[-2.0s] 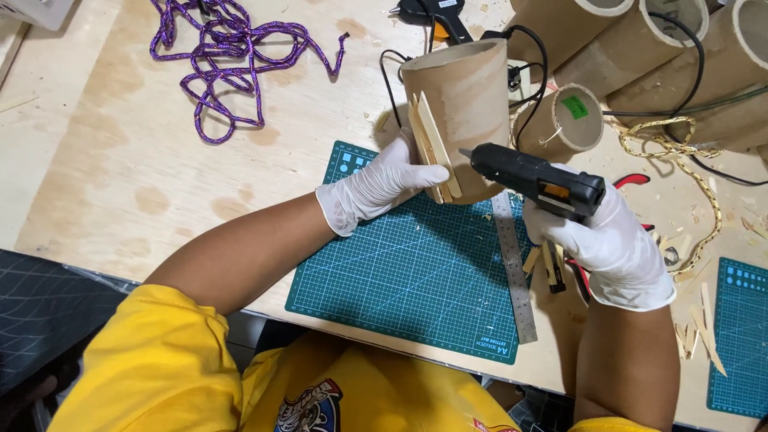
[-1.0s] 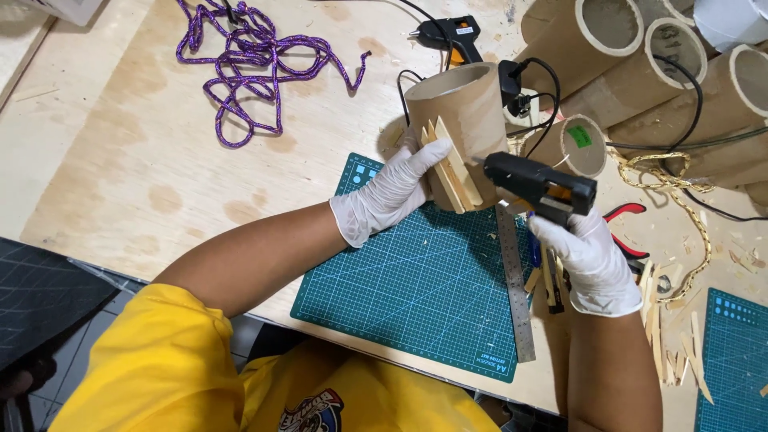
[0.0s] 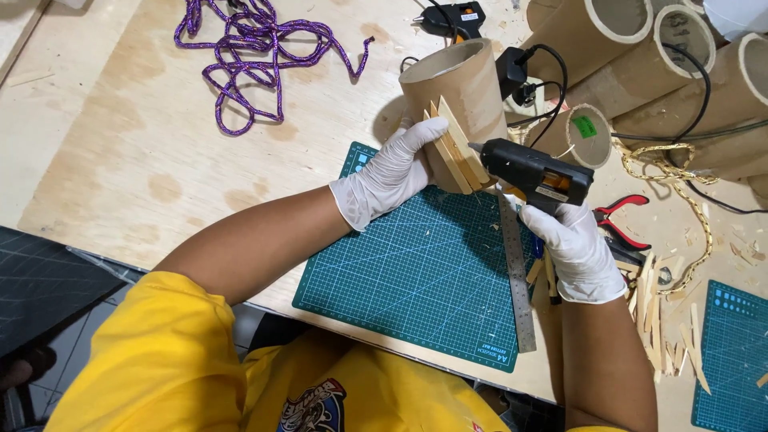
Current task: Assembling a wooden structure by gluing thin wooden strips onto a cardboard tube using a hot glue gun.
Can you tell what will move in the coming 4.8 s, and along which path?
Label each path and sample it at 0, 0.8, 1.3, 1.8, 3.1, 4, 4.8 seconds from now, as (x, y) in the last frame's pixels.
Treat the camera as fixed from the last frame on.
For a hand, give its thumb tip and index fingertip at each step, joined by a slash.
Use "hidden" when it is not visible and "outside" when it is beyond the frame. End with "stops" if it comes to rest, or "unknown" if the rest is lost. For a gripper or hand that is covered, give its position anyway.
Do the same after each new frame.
black hot glue gun: (539, 173) (561, 158) (555, 160) (538, 166) (670, 138) (544, 168) (686, 165)
left hand: (444, 112)/(435, 93) (453, 117)/(436, 98) (447, 112)/(428, 92) (447, 115)/(423, 93) (445, 124)/(442, 92) (446, 118)/(430, 92) (469, 156)/(453, 92)
right hand: (514, 207)/(513, 187) (531, 198)/(525, 170) (530, 202)/(527, 164) (503, 204)/(499, 180) (635, 182)/(627, 150) (523, 203)/(521, 176) (640, 185)/(642, 176)

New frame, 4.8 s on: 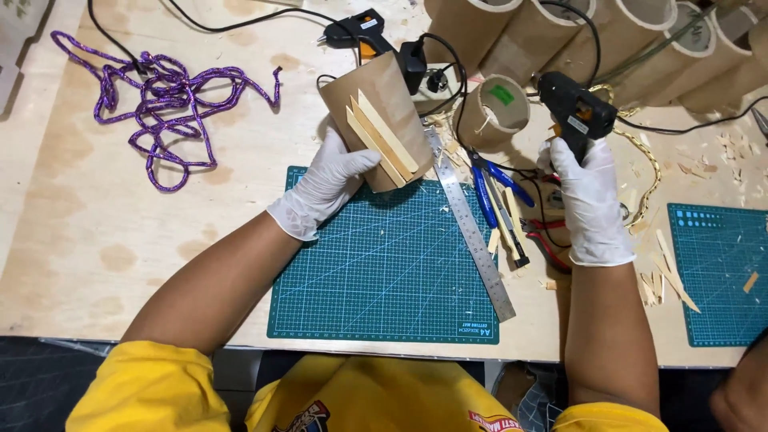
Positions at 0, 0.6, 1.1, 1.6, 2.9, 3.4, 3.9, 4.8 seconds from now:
cardboard tube with glued wooden strips: (378, 122) (373, 113) (378, 115) (386, 121) (405, 146) (389, 183) (378, 172) (387, 169)
black hot glue gun: (576, 108) (531, 127) (588, 111) (534, 100) (537, 112) stops
left hand: (386, 152)/(360, 98) (378, 145)/(359, 100) (383, 151)/(367, 104) (385, 153)/(371, 104) (407, 193)/(389, 106) (385, 247)/(342, 131) (400, 232)/(381, 194) (407, 233)/(367, 143)
right hand: (548, 137)/(548, 128) (526, 139)/(534, 120) (560, 132)/(578, 112) (537, 130)/(546, 96) unknown

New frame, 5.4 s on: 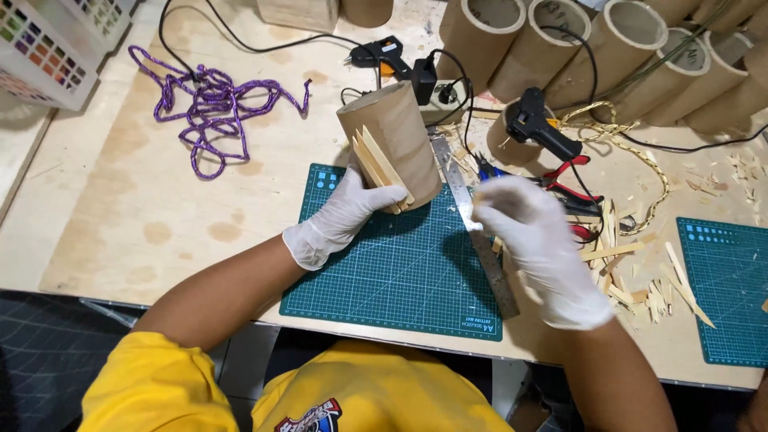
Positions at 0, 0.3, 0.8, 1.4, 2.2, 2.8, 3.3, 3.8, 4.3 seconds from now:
cardboard tube with glued wooden strips: (391, 146) (386, 149) (391, 151) (393, 154) (394, 154) (396, 154) (396, 154) (378, 145) (375, 141)
short notched wooden piece: (479, 200) (418, 185) (413, 186) (410, 192) (408, 194) (410, 196) (412, 200) (409, 195) (427, 188)
left hand: (413, 192)/(382, 137) (410, 194)/(371, 142) (414, 198)/(375, 149) (417, 203)/(375, 146) (412, 205)/(374, 153) (410, 209)/(373, 156) (415, 207)/(377, 152) (403, 196)/(362, 148) (403, 188)/(364, 147)
right hand: (467, 214)/(473, 185) (416, 187)/(420, 158) (411, 192)/(416, 162) (413, 201)/(409, 175) (412, 206)/(406, 182) (413, 212)/(410, 180) (416, 208)/(409, 180) (418, 199)/(420, 181) (428, 199)/(435, 192)

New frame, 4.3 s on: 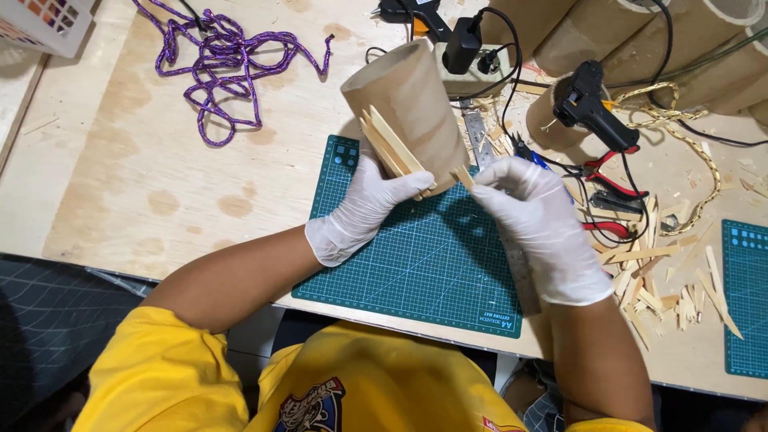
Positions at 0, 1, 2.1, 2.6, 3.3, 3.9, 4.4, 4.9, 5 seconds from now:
cardboard tube with glued wooden strips: (407, 118) (399, 111) stops
black hot glue gun: (589, 104) (567, 163) (483, 187) (475, 194) (484, 195) (486, 194) stops
short notched wooden piece: (464, 179) (459, 196) stops
left hand: (436, 175)/(393, 122) (416, 166)/(389, 121) (416, 165)/(372, 110) (413, 163)/(368, 112) (412, 159)/(368, 110) (415, 167)/(373, 116) (421, 168)/(375, 114) stops
right hand: (463, 190)/(472, 183) (538, 188)/(558, 151) (472, 198)/(485, 165) (477, 203)/(478, 174) (488, 200)/(488, 187) (487, 199)/(493, 195) stops

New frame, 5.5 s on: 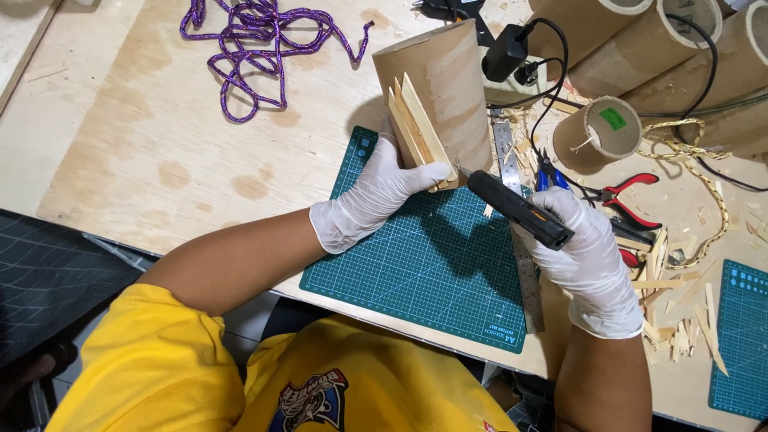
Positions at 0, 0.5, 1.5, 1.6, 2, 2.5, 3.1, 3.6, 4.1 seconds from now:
cardboard tube with glued wooden strips: (434, 104) (432, 106) (443, 116) stops
black hot glue gun: (518, 209) (536, 204) (626, 136) stops
short notched wooden piece: (488, 210) (488, 210) (494, 208) (489, 209) (486, 181) (468, 177) (465, 178) (462, 180) (463, 174)
left hand: (447, 174)/(406, 118) (448, 164)/(416, 112) (454, 173)/(416, 108) (456, 174)/(417, 109) (459, 184)/(418, 116) (464, 185)/(422, 114) (466, 185)/(421, 113) (464, 183)/(420, 114) (459, 181)/(415, 116)
right hand: (517, 211)/(525, 212) (549, 231)/(541, 195) (494, 204)/(496, 197) (494, 205)/(496, 202) (486, 191)/(493, 172) (475, 188)/(482, 168) (470, 185)/(478, 164) (474, 187)/(474, 171) (464, 184)/(467, 171)

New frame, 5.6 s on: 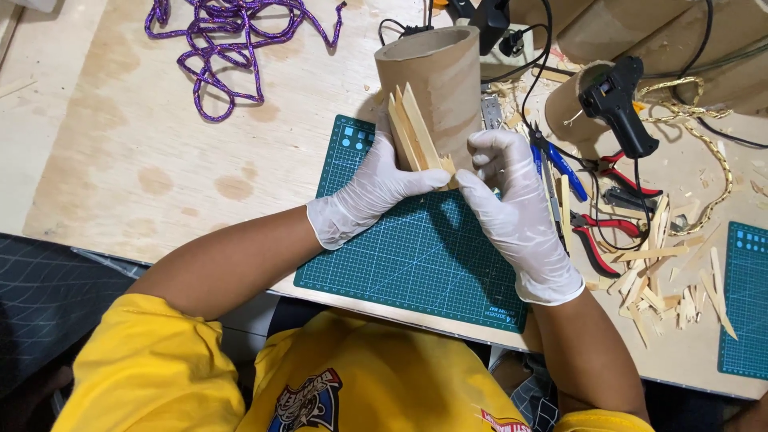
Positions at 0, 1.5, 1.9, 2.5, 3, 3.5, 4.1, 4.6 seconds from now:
cardboard tube with glued wooden strips: (432, 106) (424, 101) (425, 101) (425, 98) (424, 97) (424, 96) (422, 92) (418, 90)
black hot glue gun: (616, 102) (547, 198) (513, 202) (509, 200) (506, 203) stops
short notched wooden piece: (449, 170) (440, 166) (440, 163) (442, 163) (440, 161) stops
left hand: (454, 178)/(410, 100) (440, 166)/(412, 102) (441, 163)/(408, 104) (440, 164)/(404, 101) (438, 171)/(405, 100) (431, 170)/(396, 104) stops
right hand: (461, 173)/(477, 142) (523, 221)/(512, 228) (504, 215)/(496, 220) (495, 215)/(491, 219) (490, 216)/(487, 218) (485, 220)/(485, 218) (480, 220)/(484, 217) (475, 221)/(481, 216)

